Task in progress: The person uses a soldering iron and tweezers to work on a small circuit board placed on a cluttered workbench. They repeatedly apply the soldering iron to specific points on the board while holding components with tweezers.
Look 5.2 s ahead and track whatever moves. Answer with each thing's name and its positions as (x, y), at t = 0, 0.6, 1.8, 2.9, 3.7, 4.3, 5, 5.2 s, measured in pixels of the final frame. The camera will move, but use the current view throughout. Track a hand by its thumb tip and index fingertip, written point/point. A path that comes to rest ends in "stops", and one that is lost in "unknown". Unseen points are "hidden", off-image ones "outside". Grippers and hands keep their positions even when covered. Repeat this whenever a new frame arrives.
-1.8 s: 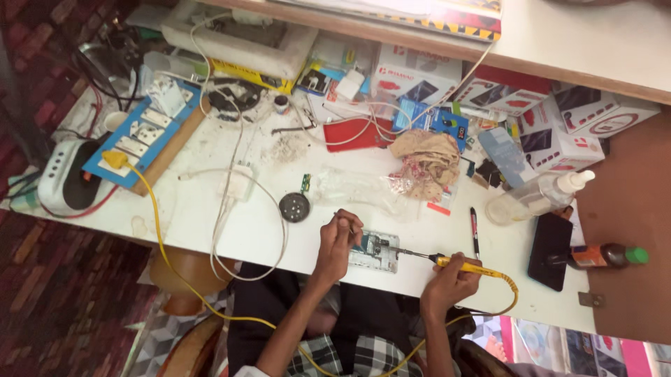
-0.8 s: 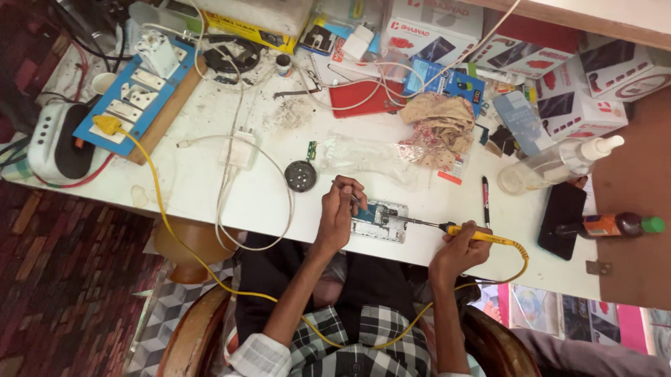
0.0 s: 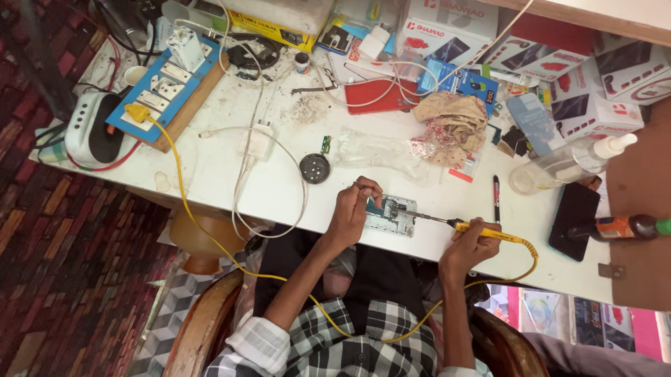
left hand: (369, 187)/(378, 195) (367, 185)/(375, 194) (366, 184)/(377, 180) (363, 181)/(356, 154) (367, 187)/(378, 184) (365, 189)/(369, 198) stops

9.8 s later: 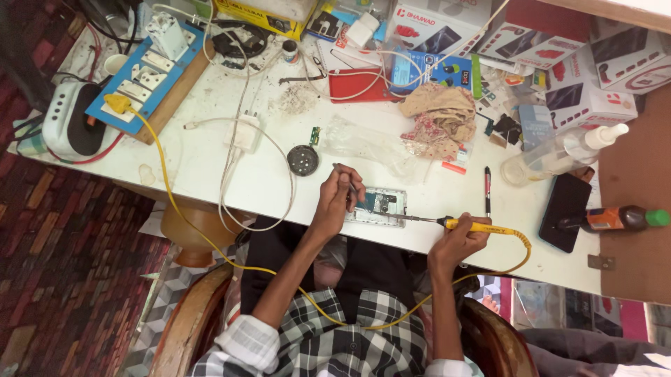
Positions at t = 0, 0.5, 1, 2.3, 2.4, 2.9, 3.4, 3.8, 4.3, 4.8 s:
metal tweezers: (351, 187) hidden hidden (353, 181) (353, 182) (336, 202) (335, 198) (344, 175) (352, 176) (353, 185)
clear plastic bag: (370, 148) (375, 147) (323, 97) (336, 42) stops
left hand: (346, 173)/(359, 182) (371, 169)/(378, 140) (319, 136)/(324, 119) (342, 161)/(356, 169) (346, 166)/(360, 174) (310, 167)/(326, 173) (313, 162)/(329, 167) (326, 151)/(338, 155) (341, 161)/(352, 169) (344, 171)/(356, 179)

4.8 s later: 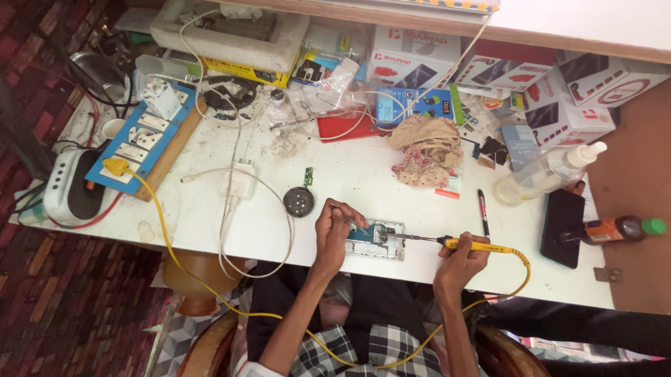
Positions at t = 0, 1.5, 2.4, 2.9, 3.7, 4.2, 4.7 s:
metal tweezers: (348, 220) (361, 225) (352, 220) (352, 221) (348, 220) stops
left hand: (338, 207)/(350, 214) (358, 216)/(366, 227) (350, 210)/(360, 217) (352, 214)/(358, 223) stops

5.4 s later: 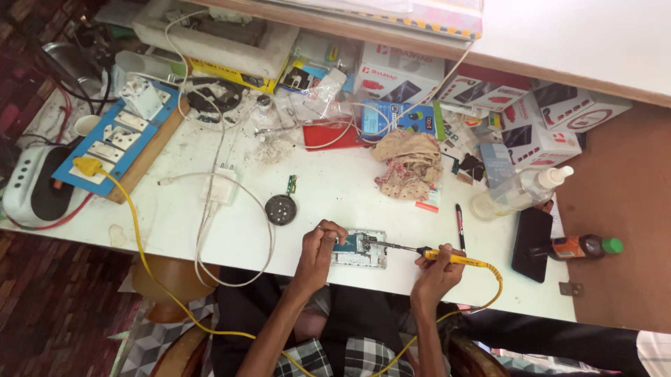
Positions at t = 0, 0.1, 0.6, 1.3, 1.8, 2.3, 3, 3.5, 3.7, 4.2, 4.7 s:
yellow soldering iron: (434, 254) (434, 254) (434, 256) (434, 258) (433, 259) (435, 264) (433, 265) (436, 269) (436, 271) (431, 271) (424, 271)
right hand: (448, 245)/(442, 249) (451, 246)/(441, 248) (445, 247)/(442, 253) (447, 249)/(443, 255) (446, 250)/(442, 257) (448, 254)/(445, 261) (447, 256)/(445, 263) (450, 260)/(446, 267) (451, 262)/(449, 267) (445, 263)/(445, 266) (436, 262)/(430, 267)

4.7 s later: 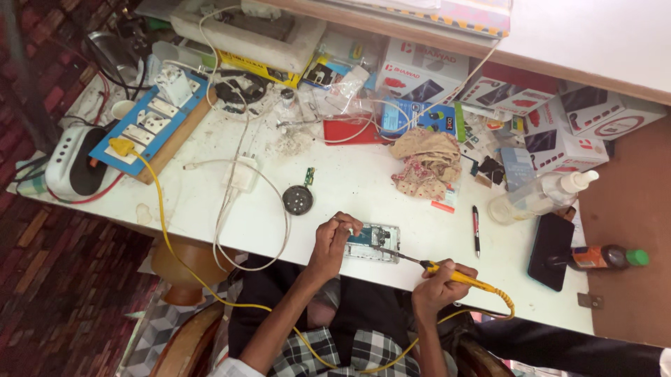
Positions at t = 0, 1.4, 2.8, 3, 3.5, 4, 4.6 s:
yellow soldering iron: (437, 270) (444, 274) (439, 281) (436, 282) (434, 281) (446, 280) (450, 246)
right hand: (450, 262)/(444, 267) (462, 269)/(461, 271) (454, 281)/(454, 281) (449, 282)/(450, 283) (446, 280)/(447, 282) (461, 281)/(460, 281) (470, 238)/(458, 243)

